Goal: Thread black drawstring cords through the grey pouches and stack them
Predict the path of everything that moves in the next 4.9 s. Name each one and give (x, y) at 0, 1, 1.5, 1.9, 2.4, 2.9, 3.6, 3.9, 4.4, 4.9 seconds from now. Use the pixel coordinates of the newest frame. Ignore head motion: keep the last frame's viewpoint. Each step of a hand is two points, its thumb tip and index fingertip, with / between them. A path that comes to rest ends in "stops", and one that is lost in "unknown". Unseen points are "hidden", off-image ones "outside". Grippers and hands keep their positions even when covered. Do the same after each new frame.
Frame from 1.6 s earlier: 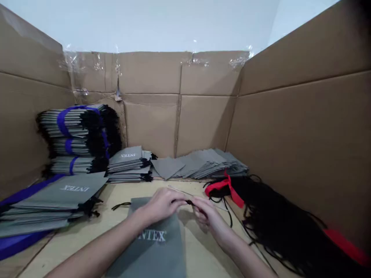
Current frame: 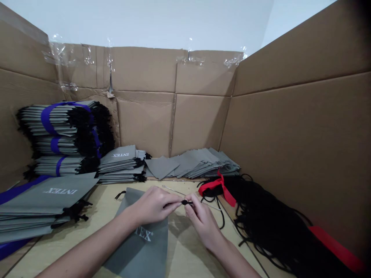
grey INTEX pouch with black drawstring: (139, 236) (139, 235) (138, 241) (137, 234) (137, 244) (142, 249) (151, 260) (65, 167) (49, 187) (46, 194)
left hand: (178, 203)/(181, 206) (178, 206)/(178, 210) (177, 209)/(174, 215) (174, 214)/(174, 223) (178, 207)/(179, 207) (180, 213)/(175, 213) (140, 205)/(152, 208) (25, 177)/(36, 170) (7, 200)/(19, 192) (56, 217)/(66, 207)
right hand: (184, 205)/(184, 207) (181, 205)/(181, 201) (177, 207)/(183, 210) (180, 213)/(185, 214) (179, 200)/(181, 209) (184, 202)/(198, 213) (189, 192)/(191, 204) (179, 199)/(183, 210) (170, 207)/(174, 220) (164, 216)/(169, 230)

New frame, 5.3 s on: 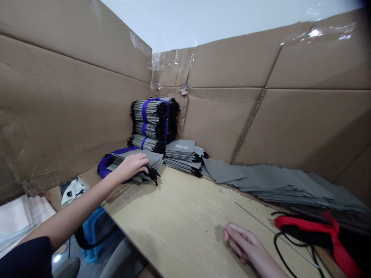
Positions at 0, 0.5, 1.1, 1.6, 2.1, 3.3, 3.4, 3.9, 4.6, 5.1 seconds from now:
grey INTEX pouch with black drawstring: (142, 159) (154, 189) (170, 202) (176, 211) (175, 206) (179, 211) (181, 211) (181, 215) (180, 218) (186, 236)
left hand: (149, 169)/(149, 167) (183, 214)/(184, 214) (208, 229)/(206, 226) (212, 230)/(209, 227) (209, 229)/(204, 227) (210, 238)/(209, 241) (216, 258)/(212, 249) (219, 232)/(214, 244) (218, 222)/(214, 233) (214, 240)/(211, 234)
right hand: (224, 225)/(225, 241) (209, 238)/(205, 222) (215, 230)/(211, 230) (228, 226)/(227, 229) (226, 223)/(227, 229) (213, 228)/(220, 249) (213, 232)/(221, 256) (219, 229)/(215, 229) (214, 232)/(212, 230) (221, 241)/(213, 240)

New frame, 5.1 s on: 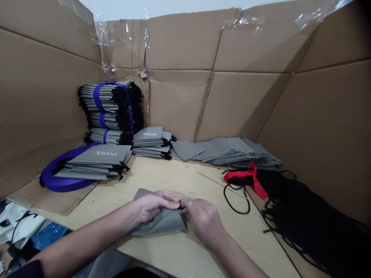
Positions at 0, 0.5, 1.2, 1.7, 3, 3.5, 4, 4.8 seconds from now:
grey INTEX pouch with black drawstring: (158, 214) (157, 221) (146, 203) (150, 199) (147, 197) (150, 201) (154, 203) (154, 198)
right hand: (186, 206)/(181, 207) (184, 219)/(178, 223) (182, 200)/(184, 201) (185, 193)/(182, 197) (184, 185)/(185, 190) (181, 192)/(185, 202) (189, 183)/(193, 194) (184, 187)/(197, 202)

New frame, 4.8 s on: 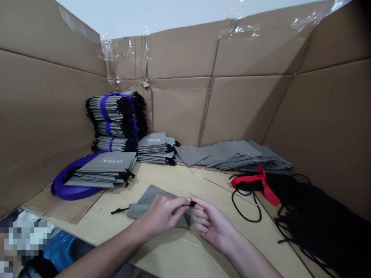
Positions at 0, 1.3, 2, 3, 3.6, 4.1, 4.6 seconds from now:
grey INTEX pouch with black drawstring: (159, 206) (156, 197) (163, 197) (115, 160) (114, 161) hidden hidden
stack of grey drawstring pouches: (104, 171) (104, 171) (104, 171) (104, 171) (104, 171) (95, 145) (168, 185)
left hand: (186, 208)/(188, 208) (186, 209)/(183, 215) (178, 206)/(182, 194) (114, 165)/(117, 165) (109, 182)/(119, 169) (95, 146)/(88, 135) (148, 181)/(132, 160)
right hand: (190, 194)/(204, 210) (191, 201)/(208, 214) (201, 189)/(214, 205) (216, 186)/(224, 197) (216, 187)/(223, 196) (213, 186)/(216, 192) (185, 181)/(185, 170)

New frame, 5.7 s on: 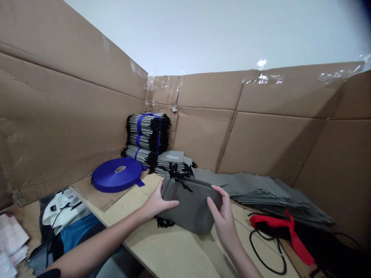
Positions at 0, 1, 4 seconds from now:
stack of grey drawstring pouches: (190, 203) (166, 194) (177, 161)
left hand: (179, 202)/(169, 177) (148, 182)/(144, 173) (176, 173)/(182, 162)
right hand: (210, 198)/(212, 187) (176, 194)/(176, 191) unknown

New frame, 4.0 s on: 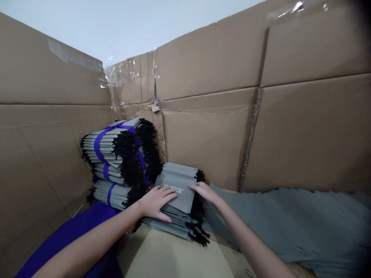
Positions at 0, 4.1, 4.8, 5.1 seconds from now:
left hand: (174, 225)/(181, 195) (178, 188)/(177, 185) (175, 184)/(174, 187) (209, 202)/(212, 202)

